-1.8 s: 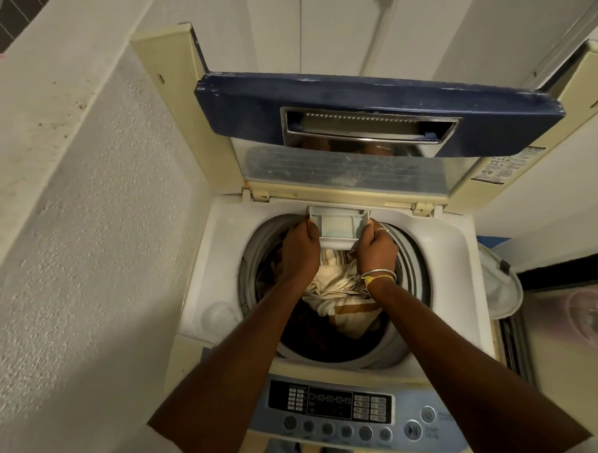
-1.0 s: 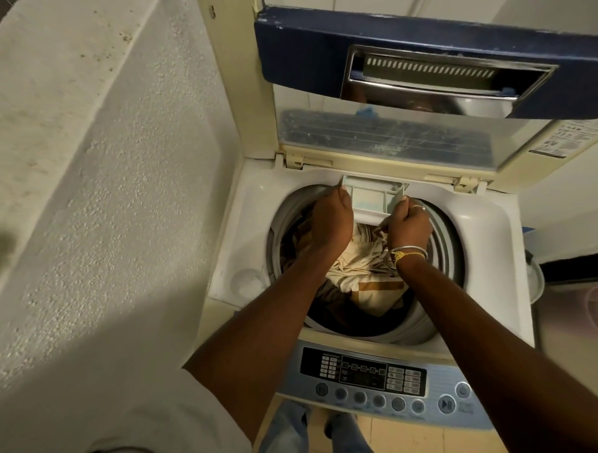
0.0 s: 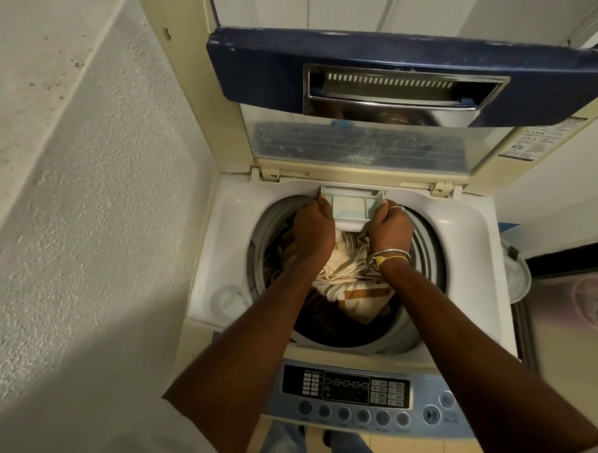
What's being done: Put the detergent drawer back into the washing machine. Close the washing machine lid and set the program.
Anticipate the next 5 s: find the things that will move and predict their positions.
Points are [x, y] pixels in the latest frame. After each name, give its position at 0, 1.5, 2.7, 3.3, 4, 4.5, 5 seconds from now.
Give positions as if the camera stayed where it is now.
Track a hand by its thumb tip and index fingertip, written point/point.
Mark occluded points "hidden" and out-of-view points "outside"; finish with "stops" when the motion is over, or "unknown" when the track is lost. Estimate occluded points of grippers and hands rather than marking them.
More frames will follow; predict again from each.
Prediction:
white plastic detergent drawer: [350, 208] [350, 197] stops
left hand: [320, 196]/[327, 219] [338, 199]/[309, 201] [338, 217]/[324, 225] [320, 277]/[317, 264] [359, 223]/[358, 176] [406, 179]/[440, 62] [362, 149]/[404, 47]
right hand: [390, 201]/[379, 211] [369, 200]/[388, 205] [379, 221]/[382, 228] [378, 270]/[376, 257] [392, 247]/[405, 190] [484, 183]/[533, 66] [447, 148]/[471, 48]

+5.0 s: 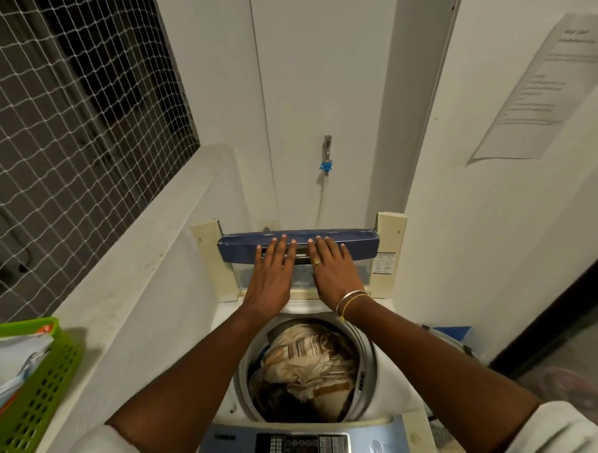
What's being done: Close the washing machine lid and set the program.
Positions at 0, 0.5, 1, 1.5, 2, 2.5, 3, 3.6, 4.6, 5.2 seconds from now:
blue and cream washing machine lid with window: [301, 262] [300, 261] [300, 263] [298, 285] [297, 323] [301, 339] stops
left hand: [285, 277]/[290, 239] [281, 284]/[288, 254] [286, 266]/[288, 260] [280, 292]/[279, 296] [286, 358]/[283, 362] [283, 403]/[284, 406] [282, 412]/[288, 413] [282, 417]/[292, 415] outside/[287, 414] outside/[288, 413]
right hand: [318, 273]/[312, 238] [318, 281]/[311, 256] [310, 265]/[308, 258] [303, 292]/[307, 298] [303, 363]/[310, 368] [311, 405]/[317, 414] [319, 420]/[317, 420] [318, 417]/[314, 414] outside/[317, 414] outside/[324, 418]

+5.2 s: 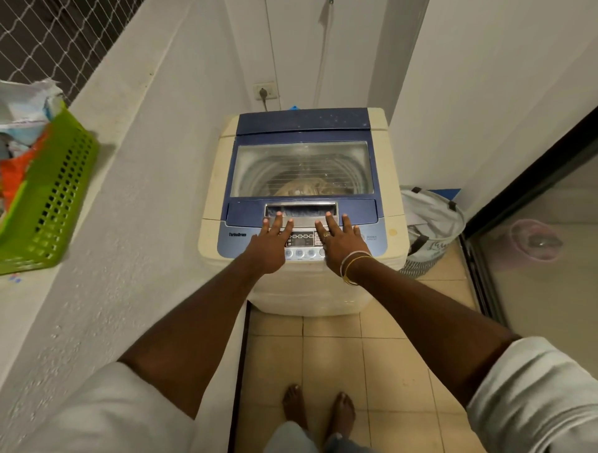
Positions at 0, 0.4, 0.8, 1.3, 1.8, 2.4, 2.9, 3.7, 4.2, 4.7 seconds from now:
left hand: [280, 252]/[289, 218] [278, 251]/[289, 221] [285, 276]/[286, 245] [287, 287]/[282, 253] [284, 285]/[277, 249] [286, 280]/[278, 245] [289, 283]/[281, 247] [280, 291]/[269, 255] [273, 284]/[262, 249] [269, 286]/[262, 250]
right hand: [327, 249]/[319, 219] [326, 247]/[320, 220] [346, 266]/[343, 257] [342, 277]/[355, 246] [343, 277]/[353, 245] [347, 269]/[354, 248] [354, 278]/[356, 250] [284, 300]/[286, 264] [280, 297]/[283, 260] [287, 284]/[278, 251]

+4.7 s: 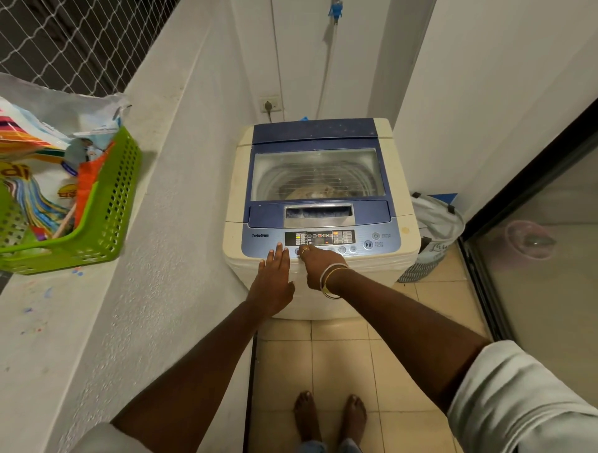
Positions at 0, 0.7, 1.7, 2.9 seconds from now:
left hand: [294, 282]/[286, 249] [306, 284]/[296, 252] [320, 275]/[309, 246] [316, 272]/[303, 245]
right hand: [311, 279]/[301, 249] [321, 294]/[320, 261] [353, 280]/[363, 247] [357, 281]/[369, 248]

